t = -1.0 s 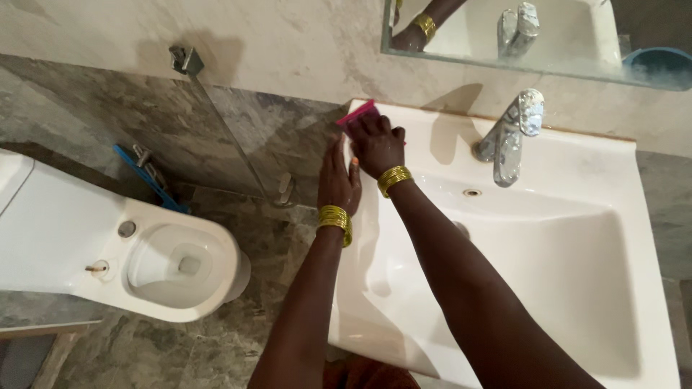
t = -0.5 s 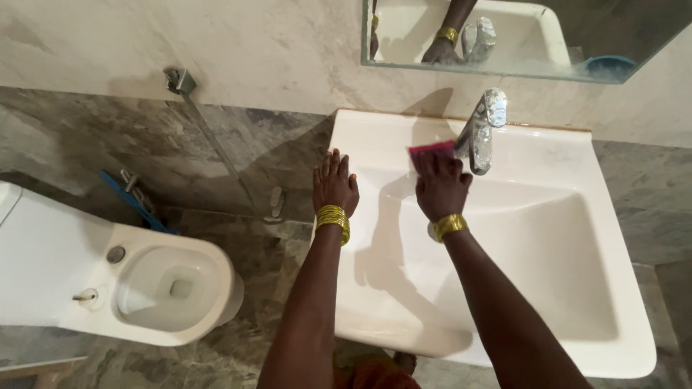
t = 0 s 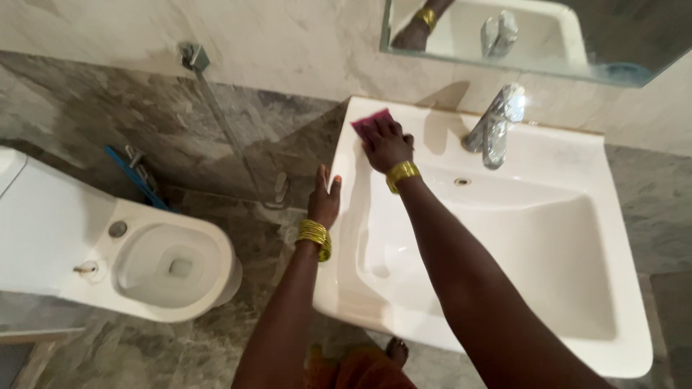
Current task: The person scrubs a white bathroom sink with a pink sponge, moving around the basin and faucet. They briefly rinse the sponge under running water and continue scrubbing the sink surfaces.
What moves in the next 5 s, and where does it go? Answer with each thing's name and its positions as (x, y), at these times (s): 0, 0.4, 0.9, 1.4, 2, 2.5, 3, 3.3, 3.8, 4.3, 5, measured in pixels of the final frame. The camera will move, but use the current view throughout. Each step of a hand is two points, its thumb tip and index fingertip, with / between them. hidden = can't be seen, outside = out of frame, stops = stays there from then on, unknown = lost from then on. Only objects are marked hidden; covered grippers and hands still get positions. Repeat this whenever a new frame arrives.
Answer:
pink sponge: (372, 124) (333, 174) (337, 259) (351, 288) (391, 294) (492, 294) (376, 246) (494, 261) (456, 220) (410, 218) (419, 165)
left hand: (338, 179)/(320, 165) (310, 179)/(312, 187) (338, 189)/(328, 188) (328, 211)/(317, 198) (352, 234)/(340, 204) (355, 236)/(356, 200) (359, 228)/(367, 203) (355, 225)/(359, 190) (362, 199)/(370, 168) (359, 192)/(373, 161) (361, 196)/(368, 158)
right hand: (366, 148)/(367, 129) (330, 199)/(326, 181) (327, 262)/(317, 247) (357, 307)/(343, 294) (391, 312)/(377, 289) (490, 304)/(474, 291) (374, 271)/(366, 250) (471, 264)/(470, 245) (444, 236)/(443, 213) (407, 233)/(398, 218) (428, 195)/(409, 173)

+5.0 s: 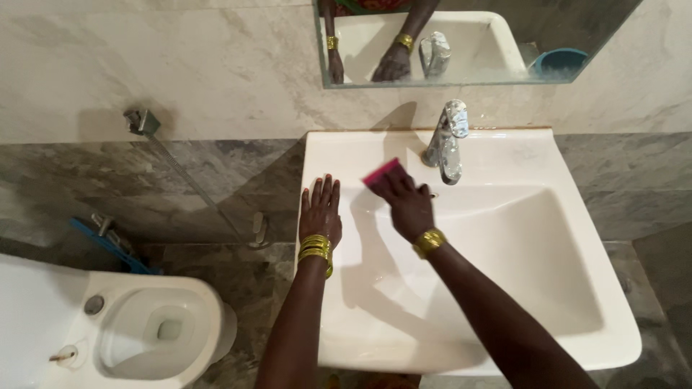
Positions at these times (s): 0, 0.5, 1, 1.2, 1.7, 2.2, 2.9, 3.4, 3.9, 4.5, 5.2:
pink sponge: (385, 176) (457, 166) (498, 134) (464, 140) (527, 133) (556, 184) (416, 181) (462, 202) (424, 204) (415, 208) (356, 208)
left hand: (336, 216)/(335, 178) (427, 206)/(433, 172) (430, 201)/(437, 173) (446, 200)/(460, 168) (464, 194)/(484, 163) (463, 195)/(485, 163) (392, 202)/(392, 171) (386, 201)/(403, 174) (385, 208)/(402, 174) (373, 207)/(395, 173) (327, 206)/(345, 171)
right hand: (399, 203)/(376, 185) (454, 201)/(441, 185) (483, 156)/(483, 136) (462, 165)/(457, 145) (508, 155)/(518, 135) (540, 209)/(543, 187) (418, 205)/(415, 182) (451, 207)/(472, 196) (415, 207)/(431, 199) (418, 204)/(432, 199) (356, 222)/(348, 207)

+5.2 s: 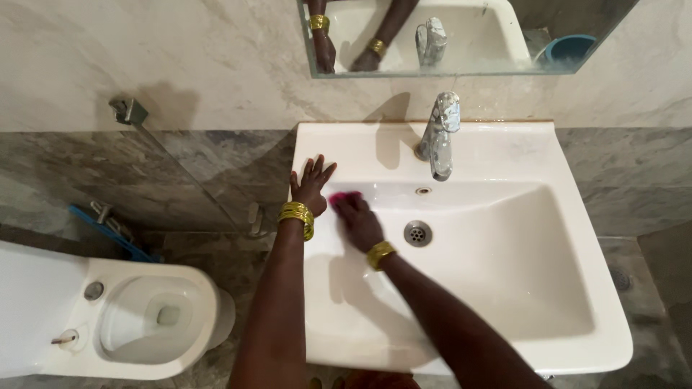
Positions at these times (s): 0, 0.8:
pink sponge: (345, 202) (350, 240)
right hand: (344, 216)/(336, 201) (348, 249)/(343, 224)

